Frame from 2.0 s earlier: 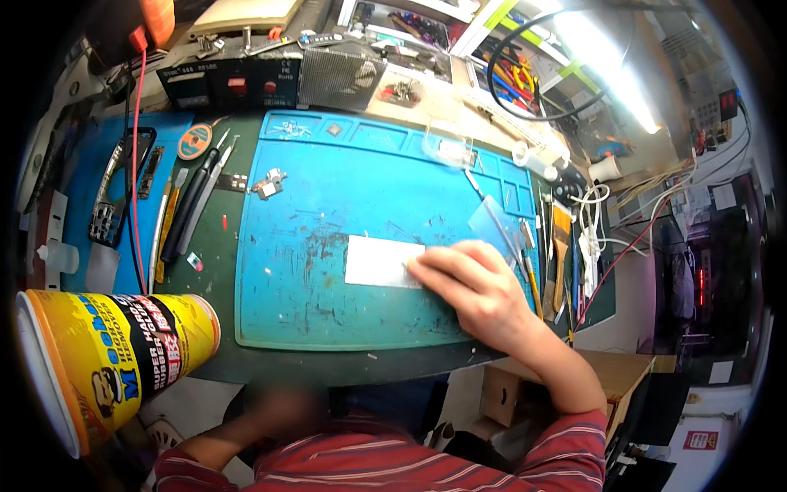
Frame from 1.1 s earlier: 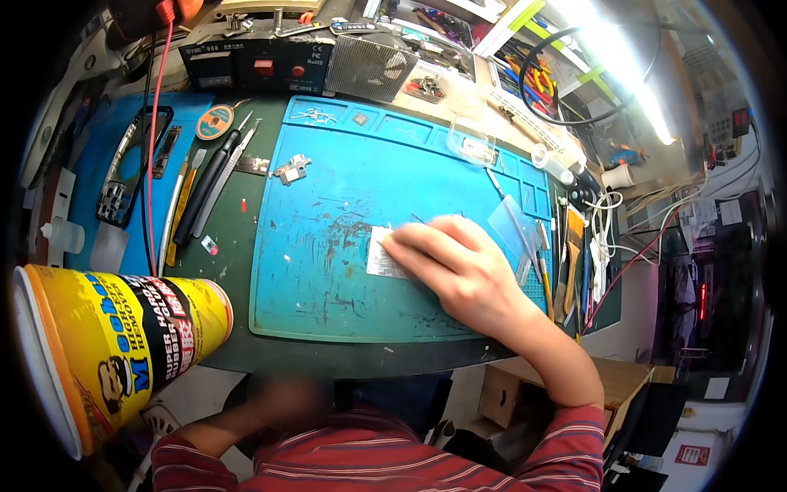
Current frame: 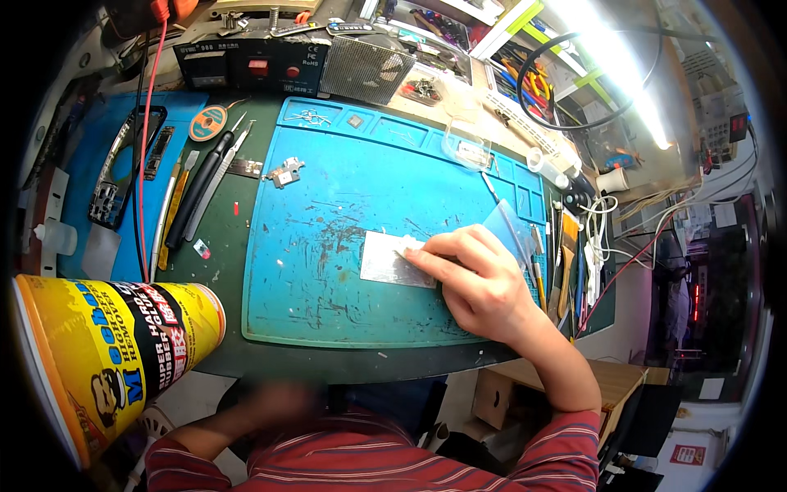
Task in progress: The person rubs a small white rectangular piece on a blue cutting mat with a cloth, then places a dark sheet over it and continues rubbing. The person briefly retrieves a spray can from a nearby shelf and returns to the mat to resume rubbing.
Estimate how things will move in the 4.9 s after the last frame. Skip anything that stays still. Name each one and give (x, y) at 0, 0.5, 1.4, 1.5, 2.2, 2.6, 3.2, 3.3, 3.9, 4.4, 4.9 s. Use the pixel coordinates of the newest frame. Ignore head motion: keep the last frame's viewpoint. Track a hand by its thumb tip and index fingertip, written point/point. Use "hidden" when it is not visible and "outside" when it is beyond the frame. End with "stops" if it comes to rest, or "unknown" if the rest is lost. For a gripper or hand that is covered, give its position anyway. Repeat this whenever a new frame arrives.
small white cloth wad: (408, 246) (422, 259) (428, 270) (431, 269) (392, 267) (402, 272) (388, 268) (420, 274) (400, 271) (368, 265) (414, 271)
left hand: (315, 406)/(308, 398) (306, 390)/(308, 378) (298, 395)/(309, 381) (296, 396)/(312, 381) (288, 382)/(322, 375) stops
right hand: (445, 281)/(412, 252) (453, 292)/(427, 257) (449, 297)/(423, 264) (450, 296)/(424, 263) (435, 300)/(399, 271) (442, 300)/(408, 270) (437, 300)/(397, 271) (448, 301)/(409, 273) (426, 297)/(396, 269) (429, 297)/(383, 269) (441, 299)/(409, 271)

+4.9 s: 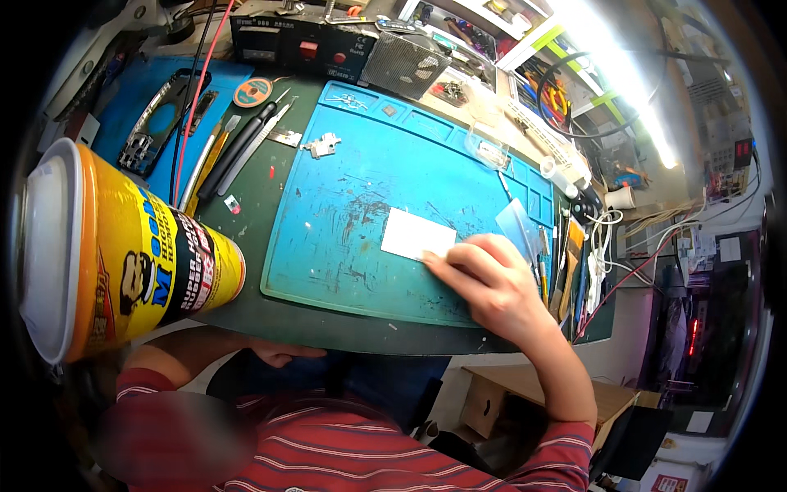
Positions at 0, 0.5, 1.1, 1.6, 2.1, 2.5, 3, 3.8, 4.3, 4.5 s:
small white cloth wad: (429, 255) (425, 250) (397, 243) (407, 247) (396, 248) (391, 244) (391, 224) (398, 207) (390, 226) (396, 210)
left hand: (288, 358)/(323, 356) (287, 359)/(322, 356) (315, 380)/(344, 383) (372, 327)/(371, 253) (371, 319)/(371, 257) stops
right hand: (451, 286)/(424, 254) (457, 279)/(431, 248) (434, 276)/(408, 247) (427, 280)/(405, 246) (417, 282)/(398, 249) (412, 284)/(399, 246) (406, 271)/(395, 227) (406, 260)/(399, 219) (411, 276)/(392, 229) (407, 261)/(394, 215)

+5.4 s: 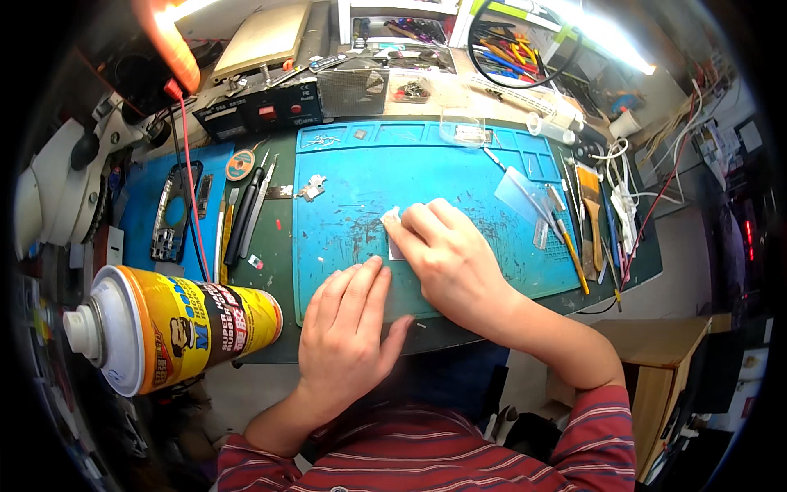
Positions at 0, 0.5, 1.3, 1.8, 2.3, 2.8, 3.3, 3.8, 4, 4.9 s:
small white cloth wad: (392, 216) (399, 229) (394, 228) (394, 245) (394, 254) (397, 260) (392, 244) (404, 250) (422, 256) hidden
right hand: (413, 269)/(399, 235) (416, 276)/(409, 248) (410, 274)/(399, 238) (416, 281)/(398, 243) (411, 284)/(402, 253) (414, 290)/(405, 260) (413, 286)/(403, 253) (433, 283)/(412, 250) (445, 287)/(424, 256) (424, 282)/(422, 269)

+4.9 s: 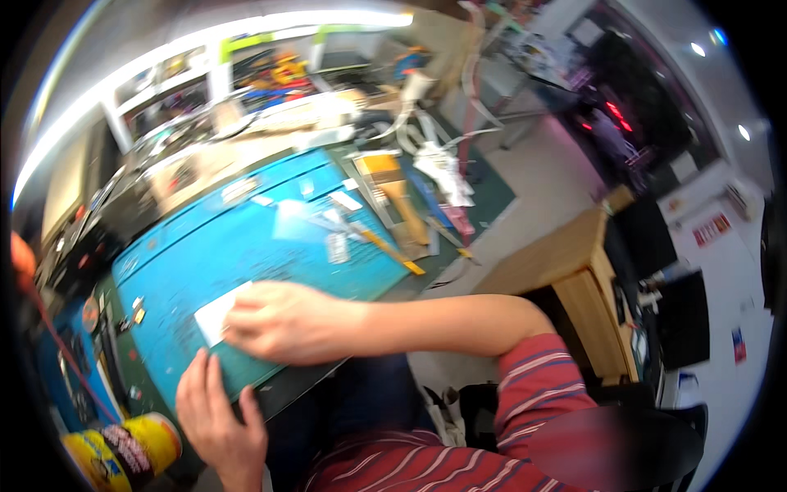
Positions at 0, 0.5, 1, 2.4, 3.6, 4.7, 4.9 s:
small white cloth wad: hidden hidden (234, 326) (252, 313) (256, 314) (261, 307) (247, 289)
right hand: (254, 345)/(246, 335) (238, 348)/(232, 336) (267, 340)/(237, 328) (296, 321)/(257, 309) (295, 323)/(258, 311) (300, 308)/(255, 304) (288, 308)/(248, 298)

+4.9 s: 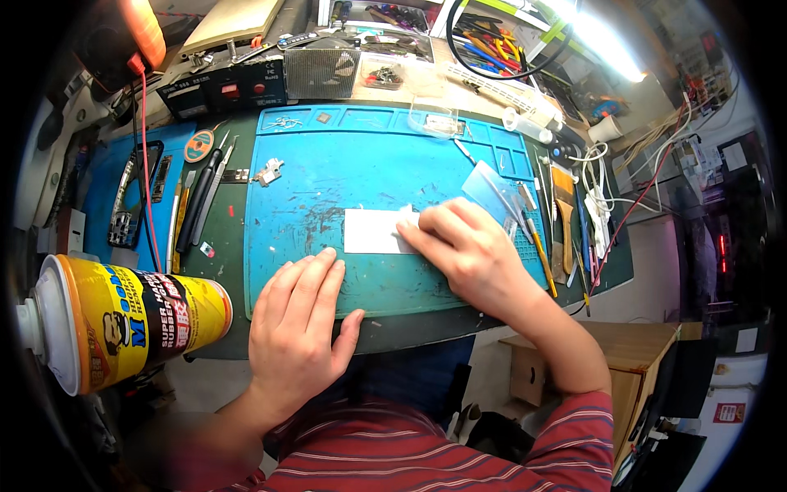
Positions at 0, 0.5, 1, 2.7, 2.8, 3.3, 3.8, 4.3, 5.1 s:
small white cloth wad: (406, 216) (357, 238) (364, 229) (389, 221) (413, 234) (396, 204) (417, 226) (416, 224) (402, 205)
right hand: (434, 257)/(404, 225) (398, 268)/(363, 239) (403, 257)/(366, 228) (425, 249)/(392, 224) (441, 263)/(412, 237) (425, 238)/(394, 213) (443, 251)/(417, 227) (444, 255)/(419, 229) (430, 246)/(404, 216)

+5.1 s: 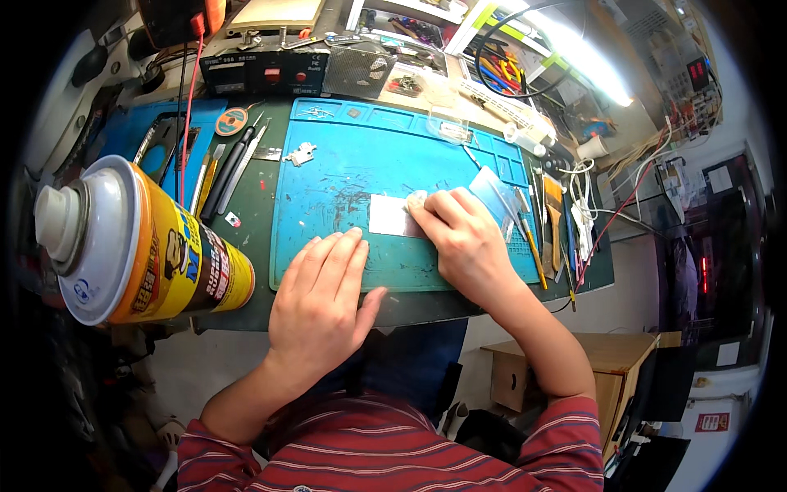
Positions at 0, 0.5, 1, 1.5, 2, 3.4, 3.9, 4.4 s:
small white cloth wad: (416, 200) (423, 216) (418, 226) (402, 200) (421, 220) (433, 232) (412, 202) (403, 215)
right hand: (437, 240)/(417, 210) (442, 245)/(420, 218) (440, 251)/(418, 225) (423, 235)/(403, 208) (436, 247)/(419, 222) (454, 261)/(429, 229) (432, 234)/(410, 203) (417, 244)/(407, 218)

